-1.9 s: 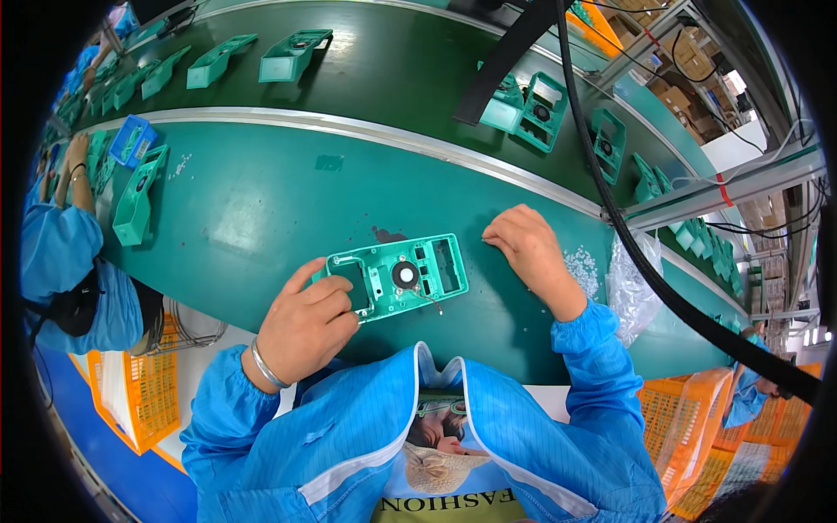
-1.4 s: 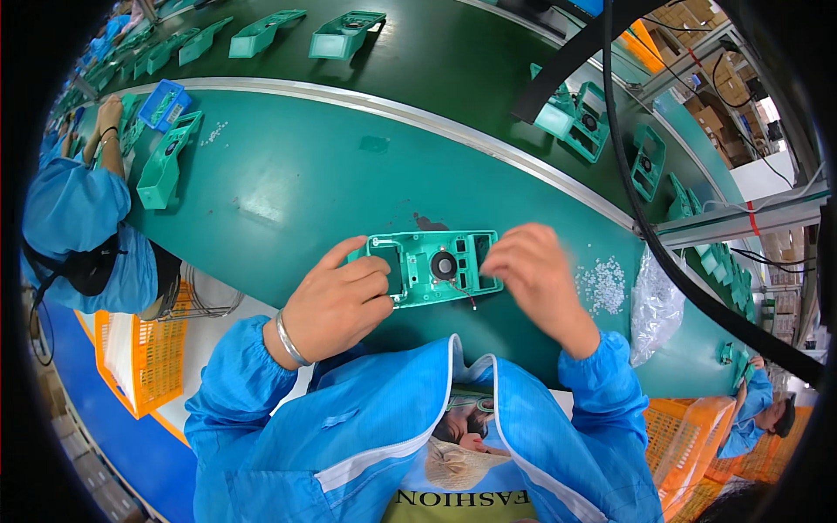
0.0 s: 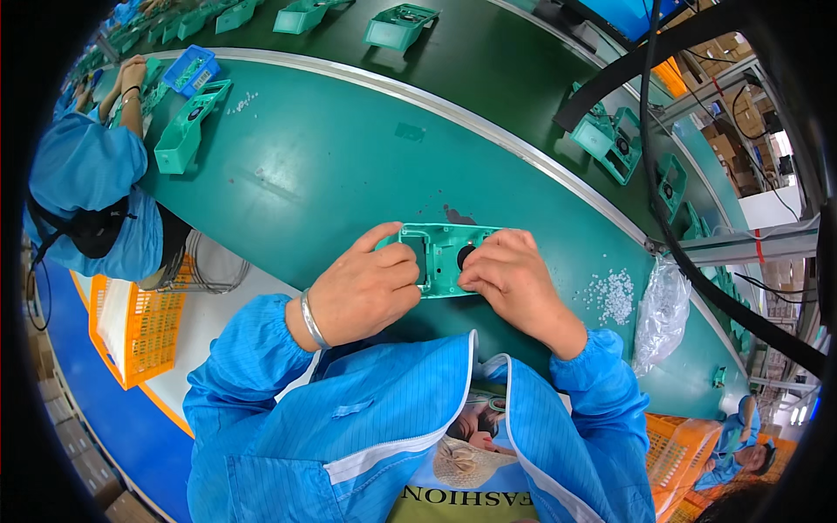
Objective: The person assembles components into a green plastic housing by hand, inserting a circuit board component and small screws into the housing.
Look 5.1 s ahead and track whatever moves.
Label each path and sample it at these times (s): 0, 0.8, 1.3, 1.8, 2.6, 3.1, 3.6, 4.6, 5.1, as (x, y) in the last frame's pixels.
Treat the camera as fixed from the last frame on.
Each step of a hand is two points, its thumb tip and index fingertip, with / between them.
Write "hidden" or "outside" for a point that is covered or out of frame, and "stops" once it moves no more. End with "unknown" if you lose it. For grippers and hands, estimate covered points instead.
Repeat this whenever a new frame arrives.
green plastic housing: (447, 260) (562, 68) (596, 101) stops
green plastic housing: (400, 26) (400, 26) (422, 33) (522, 279) (513, 271) (506, 269) (498, 264) (504, 262) (508, 267)
left hand: (405, 302)/(399, 299) (512, 98)/(510, 86) (390, 76)/(384, 67) (413, 304)/(416, 297) (409, 306)/(415, 299) (415, 307)/(419, 301) (421, 310)/(424, 303) (419, 310)/(418, 305) (416, 309)/(417, 302)
right hand: (465, 287)/(466, 282) (536, 327)/(539, 323) (536, 340)/(543, 334) (596, 310)/(603, 304) (574, 297)/(578, 294) (576, 299)/(576, 296) (511, 252)/(515, 248) (499, 269)/(494, 249) (503, 264)/(503, 249)

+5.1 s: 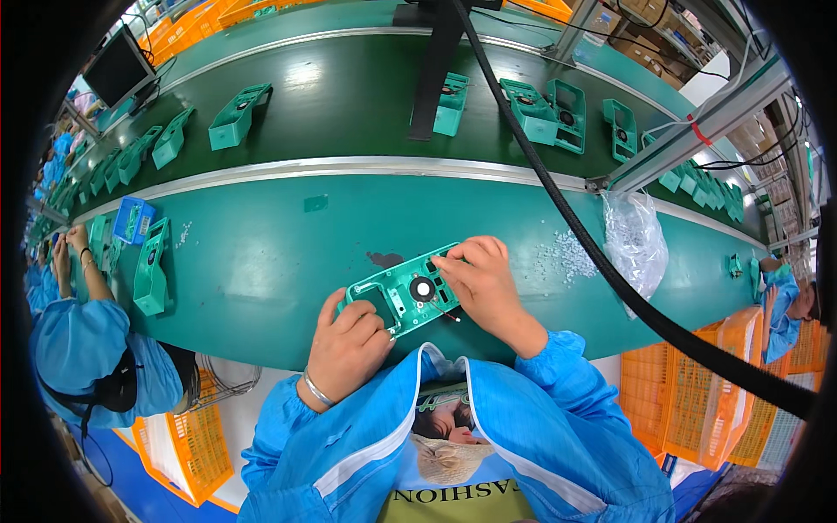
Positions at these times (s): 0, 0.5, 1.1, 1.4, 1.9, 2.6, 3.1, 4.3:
right hand: (444, 275)/(435, 263) (436, 263)/(437, 260) (436, 266)/(431, 260) (440, 271)/(435, 265) (446, 277)/(437, 265) (452, 285)/(433, 269) (544, 225)/(546, 221) (543, 226)/(545, 223)

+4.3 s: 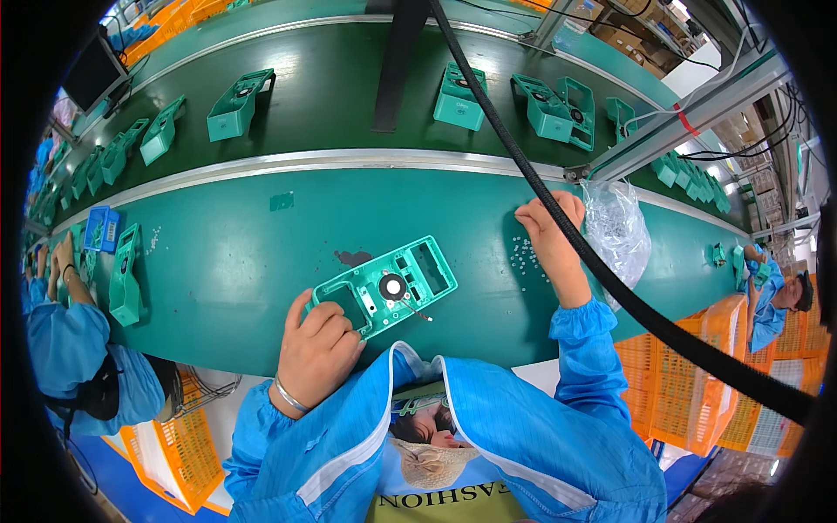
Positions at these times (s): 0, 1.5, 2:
right hand: (522, 217)/(524, 214) (403, 312)/(400, 307) (402, 313)/(402, 310)

